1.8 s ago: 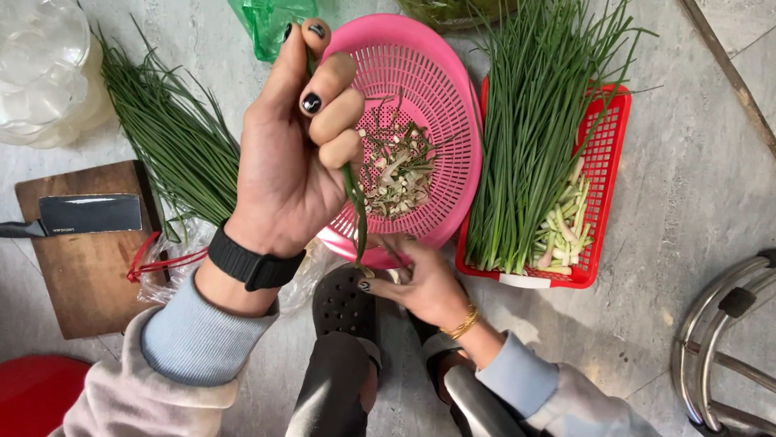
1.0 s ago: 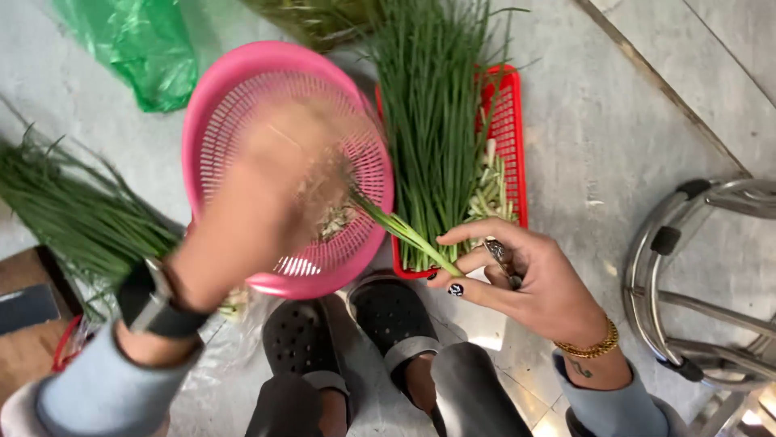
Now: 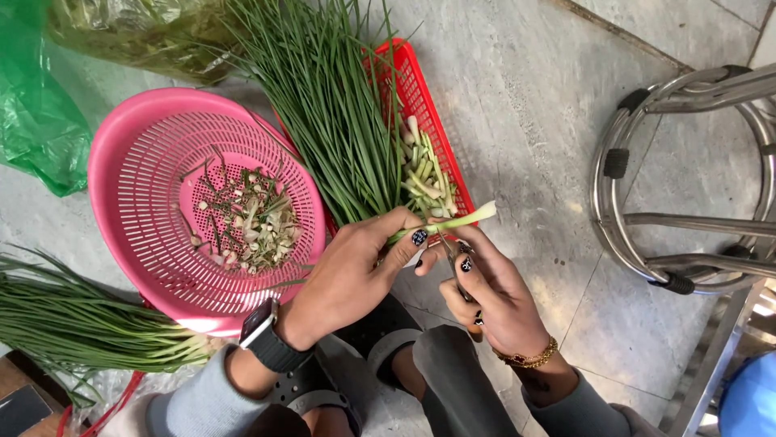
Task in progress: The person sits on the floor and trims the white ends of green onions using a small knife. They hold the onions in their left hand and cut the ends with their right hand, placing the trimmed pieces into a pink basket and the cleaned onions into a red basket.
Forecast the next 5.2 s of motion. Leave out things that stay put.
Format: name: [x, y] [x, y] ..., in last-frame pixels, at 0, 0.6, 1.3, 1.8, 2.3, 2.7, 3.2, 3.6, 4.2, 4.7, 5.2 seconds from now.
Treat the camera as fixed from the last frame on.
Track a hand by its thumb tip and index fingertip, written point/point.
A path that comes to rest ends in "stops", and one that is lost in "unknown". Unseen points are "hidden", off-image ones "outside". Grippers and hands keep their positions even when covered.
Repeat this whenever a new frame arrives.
small knife with orange handle: [460, 277] [461, 271] [456, 275] [475, 271] [460, 272] [449, 252] [340, 306] [300, 348] [238, 351] [182, 364] [191, 353]
single green onion: [394, 239] [401, 242] [385, 246] [363, 199] hidden hidden hidden hidden hidden hidden hidden
pair of green onions: hidden hidden hidden hidden hidden hidden [54, 364] [54, 364] [9, 417] outside outside
left hand: [425, 235]/[413, 261] [438, 237]/[436, 251] [426, 237]/[421, 256] [366, 220]/[372, 218] [396, 259]/[422, 225] [349, 284]/[364, 240] [170, 343]/[162, 336] [202, 353]/[197, 310] [136, 381]/[138, 349] [76, 396]/[105, 362] [90, 386]/[120, 360]
right hand: [458, 258]/[431, 228] [462, 256]/[440, 230] [459, 250]/[438, 232] [475, 227]/[450, 221] [455, 239]/[429, 225] [448, 221]/[423, 204] [310, 264]/[292, 252] [273, 334]/[258, 317] [234, 358]/[217, 328] [178, 382]/[165, 325] [190, 370]/[180, 324]

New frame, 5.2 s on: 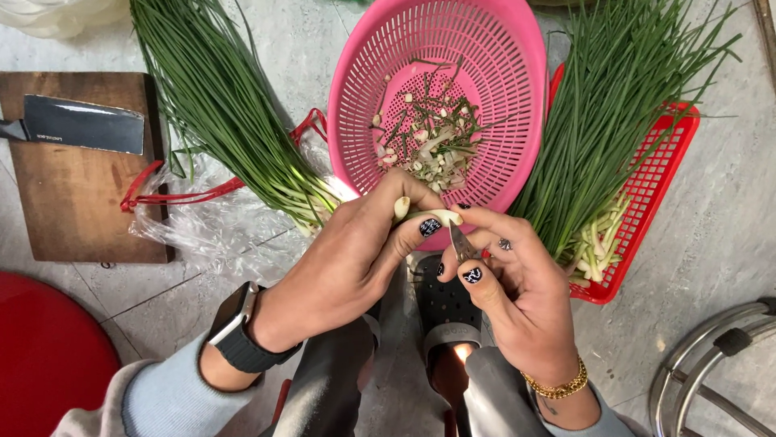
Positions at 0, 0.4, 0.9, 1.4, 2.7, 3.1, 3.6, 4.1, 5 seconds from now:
small knife with orange handle: [466, 249] [466, 246] [467, 245] [502, 239] [467, 254] [470, 252] [496, 211] [493, 243] [603, 245]
pair of green onions: [333, 197] [332, 195] [334, 193] [334, 195] [339, 217] [343, 218] [340, 212] [342, 218] [424, 199]
left hand: [429, 221]/[434, 211] [424, 216]/[431, 209] [423, 219]/[433, 212] [421, 213]/[435, 209] [440, 247]/[431, 247] [437, 247]/[423, 248] [434, 240]/[450, 201] [441, 246]/[463, 179] [508, 360]/[503, 345]
right hand: [467, 264]/[461, 213] [476, 260]/[459, 220] [478, 261]/[455, 212] [504, 227]/[487, 182] [480, 271]/[453, 215] [482, 265]/[451, 219] [501, 218]/[499, 154] [451, 260]/[458, 213] [555, 234]/[555, 219]

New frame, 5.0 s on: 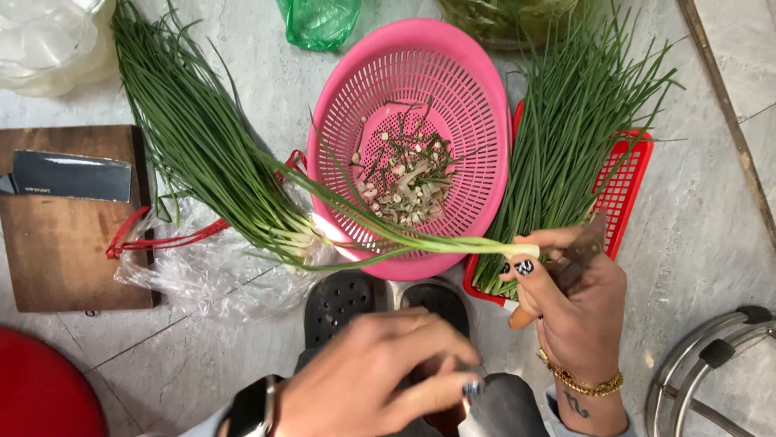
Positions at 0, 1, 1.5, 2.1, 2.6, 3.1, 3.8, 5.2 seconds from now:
small knife with orange handle: [565, 267] [536, 273] [630, 312] [664, 343] [622, 353] [598, 347] [574, 342] [653, 258]
pair of green onions: [394, 234] [386, 220] [452, 218] [585, 280] [598, 291] [583, 288] [552, 280] [474, 196]
left hand: [474, 384]/[473, 370] [438, 266]/[443, 234] [529, 284]/[558, 237] [628, 285]/[597, 290] [660, 302]/[624, 323] [650, 301]/[617, 322] [605, 294]/[579, 312] [570, 332]/[538, 359]
right hand: [521, 259]/[521, 245] [506, 267]/[501, 270] [572, 297]/[584, 290] [710, 334]/[650, 289] [641, 332]/[632, 284] [620, 315]/[626, 274] [590, 309]/[594, 272] [598, 240]/[586, 231]

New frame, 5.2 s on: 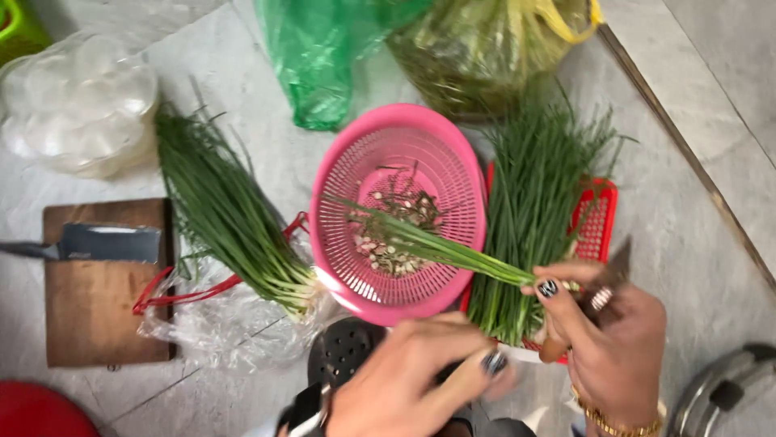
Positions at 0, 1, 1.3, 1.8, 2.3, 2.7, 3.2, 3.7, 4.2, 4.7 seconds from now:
small knife with orange handle: [594, 297] [480, 325] [453, 332] [391, 295] [386, 302] [428, 286] [405, 296] [436, 314] [467, 306] [434, 328]
pair of green onions: [443, 249] [352, 249] [326, 253] [354, 296] [354, 306] [344, 315] [353, 323] [355, 327] [352, 328] [337, 321]
left hand: [505, 361]/[489, 389] [340, 182]/[351, 190] [346, 221]/[360, 242] [364, 305]/[371, 283] [362, 309]/[372, 301] [356, 313]/[367, 320] [366, 318]/[380, 319] [368, 325]/[371, 335] [366, 322]/[365, 342] [351, 319]/[363, 333]
right hand: [547, 283]/[537, 276] [409, 379]/[419, 352] [434, 346]/[429, 280] [401, 308]/[383, 271] [393, 317]/[377, 282] [427, 294]/[407, 251] [410, 315]/[393, 271] [420, 307]/[392, 274] [444, 280]/[425, 241] [426, 318]/[401, 283]

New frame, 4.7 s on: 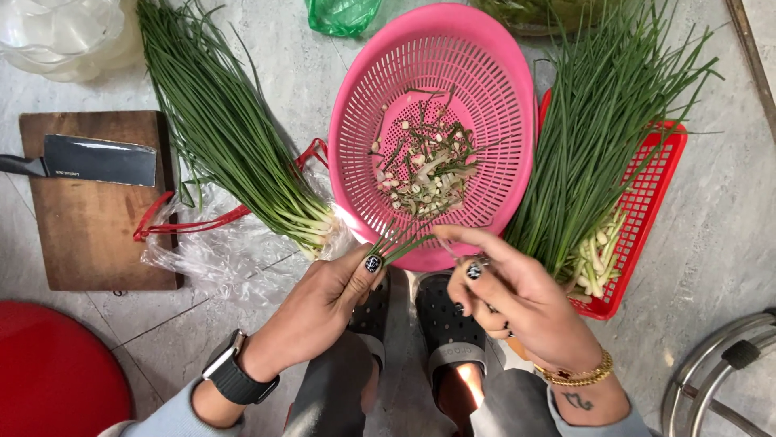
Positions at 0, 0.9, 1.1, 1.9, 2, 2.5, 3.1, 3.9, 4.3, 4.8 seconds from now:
small knife with orange handle: [475, 282] [502, 241] [486, 264] [478, 249] [467, 243] [517, 259] [565, 287] [576, 286] [585, 293] [583, 288]
pair of green onions: [364, 267] [362, 276] [339, 265] [337, 270] [327, 263] [450, 166] [534, 168] [577, 207] [586, 211] [586, 211]
left hand: [380, 266]/[390, 281] [382, 274]/[405, 268] [361, 255]/[357, 280] [367, 252]/[362, 281] [356, 231]/[358, 269] [457, 47]/[468, 72] [575, 47]/[586, 77] [591, 177]/[637, 150] [572, 210]/[620, 192] [566, 243]/[591, 226]
right hand: [468, 271]/[437, 229] [499, 221]/[481, 186] [475, 233]/[450, 198] [464, 224]/[449, 192] [455, 231]/[439, 197] [498, 246]/[463, 235] [535, 262]/[508, 261] [560, 277]/[556, 276] [562, 286]/[568, 270] [555, 286]/[555, 281]

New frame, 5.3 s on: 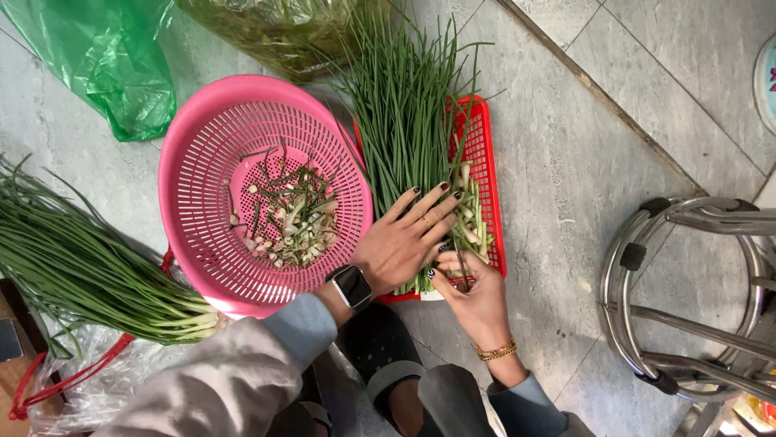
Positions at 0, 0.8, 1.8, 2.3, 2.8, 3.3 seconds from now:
small knife with orange handle: [462, 267] [483, 206] [441, 234] [317, 332] [301, 345] [254, 343]
small bunch of green onions: hidden hidden hidden [98, 310] [98, 310] [73, 351]
left hand: [445, 245]/[459, 214] [438, 246]/[445, 210] [294, 270]/[310, 236] [170, 342]/[168, 320] [189, 341]/[190, 321] [175, 345]/[178, 319]
right hand: [434, 277]/[437, 259] [454, 208]/[453, 194] [402, 229]/[398, 224] [297, 345]/[294, 351] [283, 360]/[282, 361] [245, 358]/[234, 306]

